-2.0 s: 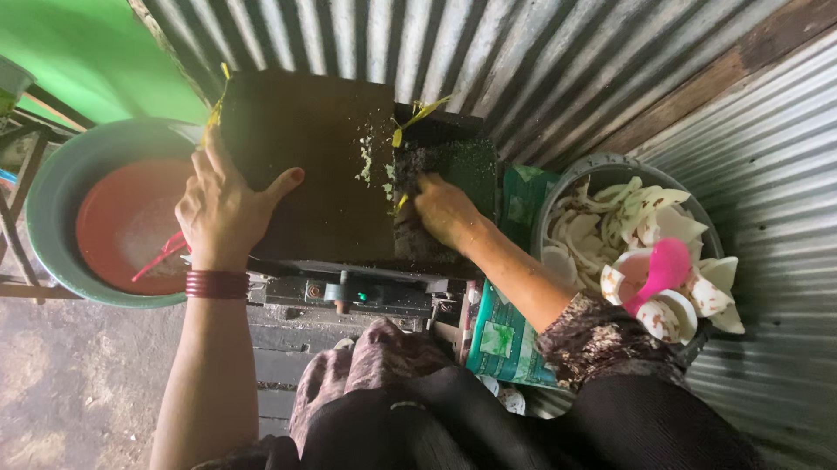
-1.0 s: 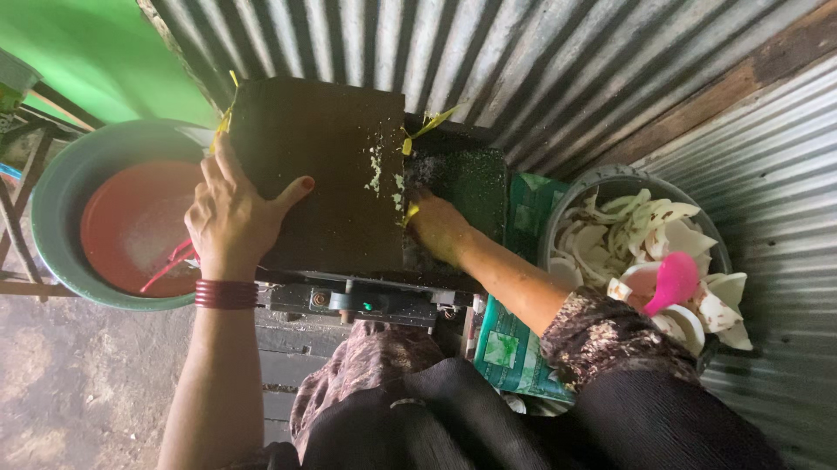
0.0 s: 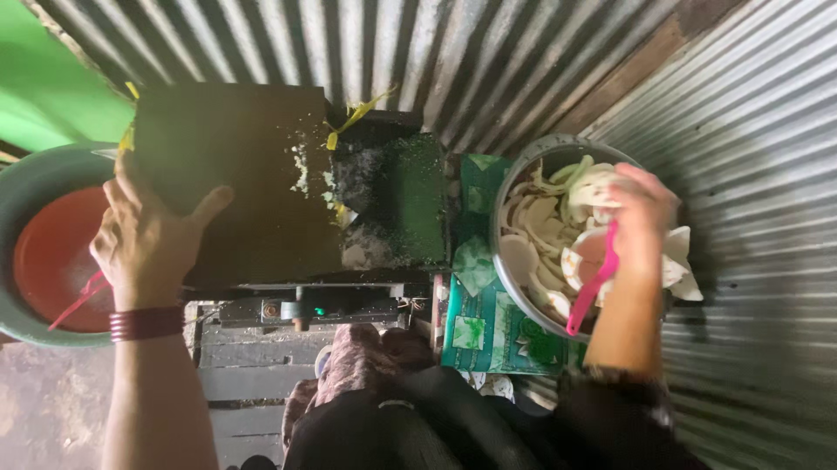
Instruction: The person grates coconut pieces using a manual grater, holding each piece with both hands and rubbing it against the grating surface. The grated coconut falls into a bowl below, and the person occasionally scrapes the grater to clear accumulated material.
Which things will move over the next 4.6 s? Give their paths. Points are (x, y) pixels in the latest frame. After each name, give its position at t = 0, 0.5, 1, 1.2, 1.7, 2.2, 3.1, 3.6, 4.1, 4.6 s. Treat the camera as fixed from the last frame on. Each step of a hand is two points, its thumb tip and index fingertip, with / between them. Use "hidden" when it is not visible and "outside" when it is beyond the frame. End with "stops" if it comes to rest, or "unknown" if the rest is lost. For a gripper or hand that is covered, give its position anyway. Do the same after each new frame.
handful of white coconut slices: (598, 193) (369, 183) (362, 189) (361, 189) (360, 188) (360, 191) hidden hidden hidden hidden
right hand: (612, 188)/(616, 168) (365, 197)/(364, 171) (381, 195)/(366, 177) (377, 200)/(368, 188) (389, 201)/(388, 193) (379, 209)/(367, 195) (381, 209)/(366, 202) (382, 210)/(372, 205) (370, 215)/(360, 202) (371, 201)/(367, 198)

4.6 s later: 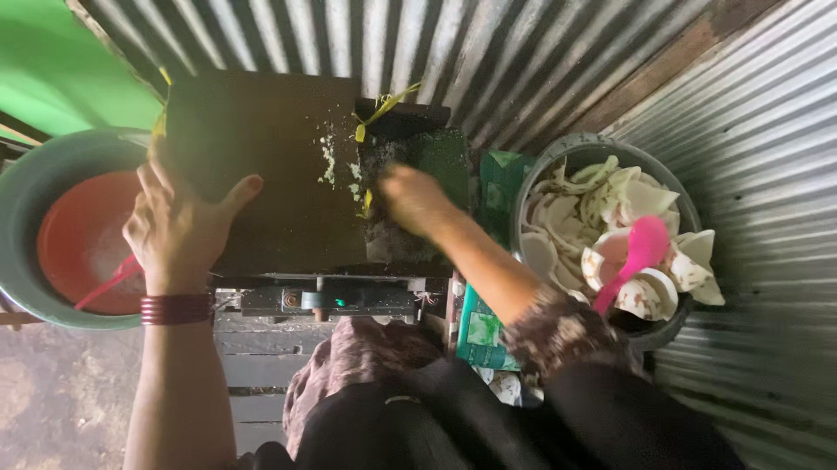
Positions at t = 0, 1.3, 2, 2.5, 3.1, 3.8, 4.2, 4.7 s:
handful of peeled coconut pieces: (596, 191) (568, 171) (384, 184) (381, 190) (378, 186) (381, 196) (380, 202) (381, 209)
right hand: (390, 192)/(386, 189) (577, 186)/(578, 171) (411, 183)/(386, 160) (420, 211)/(378, 184) (407, 216)/(380, 184) (404, 219)/(381, 195) (390, 221)/(374, 180) (393, 226)/(379, 181)

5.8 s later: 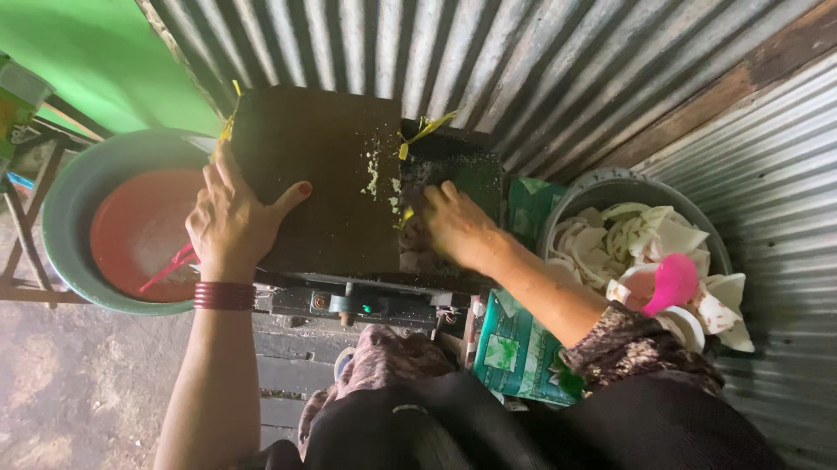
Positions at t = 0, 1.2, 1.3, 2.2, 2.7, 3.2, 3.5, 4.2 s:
right hand: (436, 231)/(431, 210) (444, 230)/(439, 214) (448, 228)/(441, 217) (428, 236)/(420, 228) (429, 238)/(417, 220) (435, 233)/(426, 222) (437, 235)/(429, 227) (421, 240)/(414, 234)

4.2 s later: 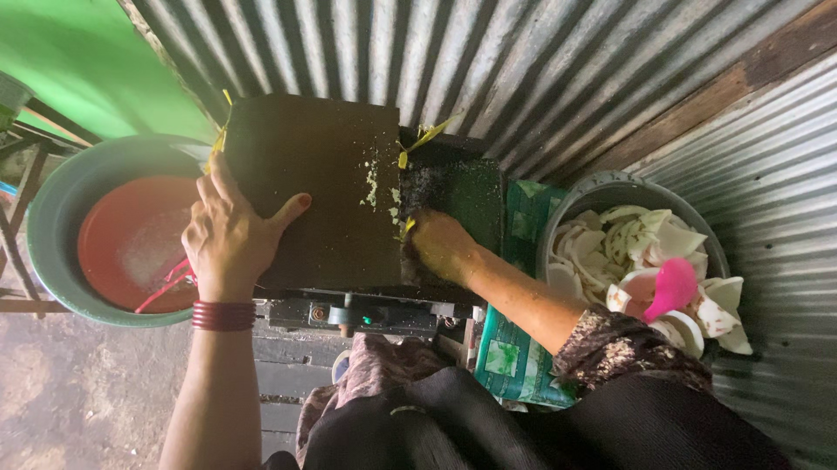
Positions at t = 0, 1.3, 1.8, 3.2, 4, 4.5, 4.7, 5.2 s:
pink plastic scoop: (674, 287) (674, 287) (691, 276) (593, 270) stops
brown-speckled coconut chunks: (677, 333) (677, 333) hidden (660, 219) (415, 217) (415, 216) (411, 213) (424, 231)
left hand: (309, 202)/(208, 151) (381, 238)/(347, 181) stops
right hand: (421, 248)/(414, 241) (403, 243)/(402, 243) (649, 294)/(661, 270) (696, 242)/(685, 203) (434, 224)/(418, 180) (444, 216)/(419, 190) (436, 213)/(419, 197) (511, 251)/(522, 240)

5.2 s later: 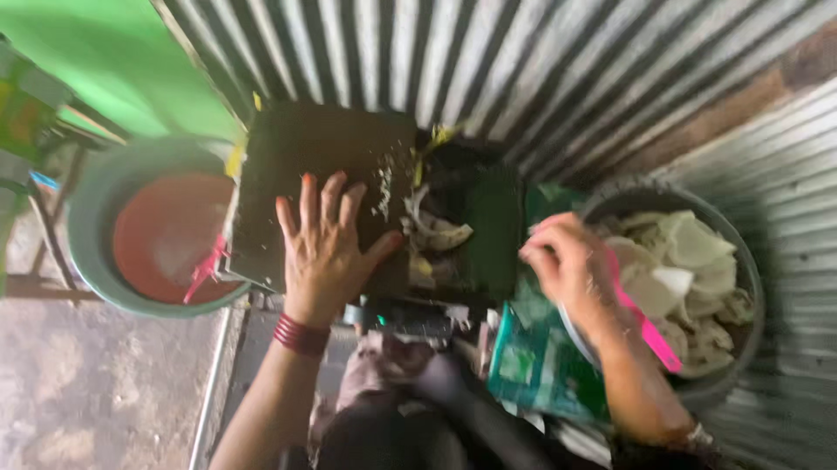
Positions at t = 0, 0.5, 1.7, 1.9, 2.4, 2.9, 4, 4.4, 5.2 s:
brown-speckled coconut chunks: (434, 230) hidden (422, 217) stops
small coconut piece: hidden (435, 203) (420, 190) (420, 191) (420, 192) (425, 191) (422, 196) hidden hidden
left hand: (398, 236)/(356, 185) (391, 234)/(349, 181) (389, 234)/(349, 183) (389, 236)/(350, 183) (389, 236)/(350, 184) (391, 233)/(350, 180) (391, 233)/(351, 180) (344, 233)/(267, 164) (346, 228)/(271, 162)
right hand: (523, 251)/(535, 240) (459, 202)/(441, 187) (435, 185)/(437, 176) (438, 192)/(441, 185) (425, 186)/(431, 166) (451, 204)/(447, 182) (447, 208)/(441, 197) (454, 201)/(446, 199) (445, 211)/(445, 208)

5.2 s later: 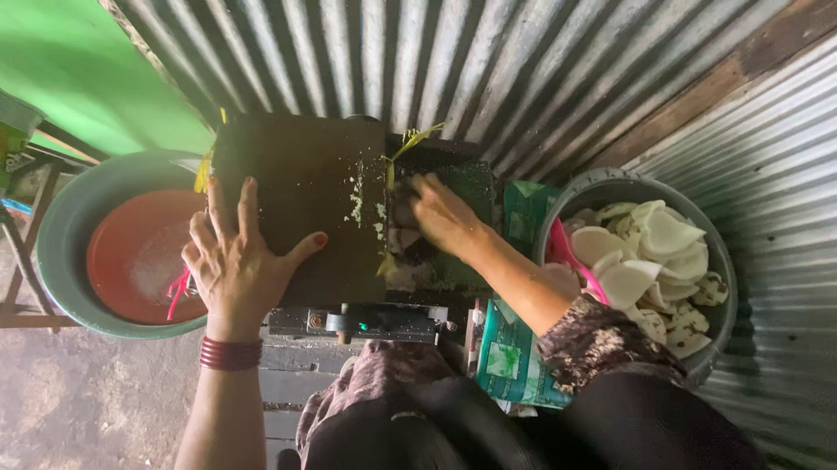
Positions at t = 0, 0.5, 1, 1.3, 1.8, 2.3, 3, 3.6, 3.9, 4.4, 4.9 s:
curved white coconut piece: hidden hidden hidden hidden hidden (623, 281) (623, 281) (623, 281) (623, 281) (618, 273) (550, 223)
right hand: (427, 220)/(427, 217) (425, 217)/(423, 213) (435, 212)/(432, 217) (423, 218)/(421, 217) (415, 224)/(412, 219) (420, 223)/(418, 220) (429, 236)/(428, 230) (408, 254)/(413, 251) (405, 249)/(408, 243) (590, 283)/(622, 240) (563, 222)/(574, 202)

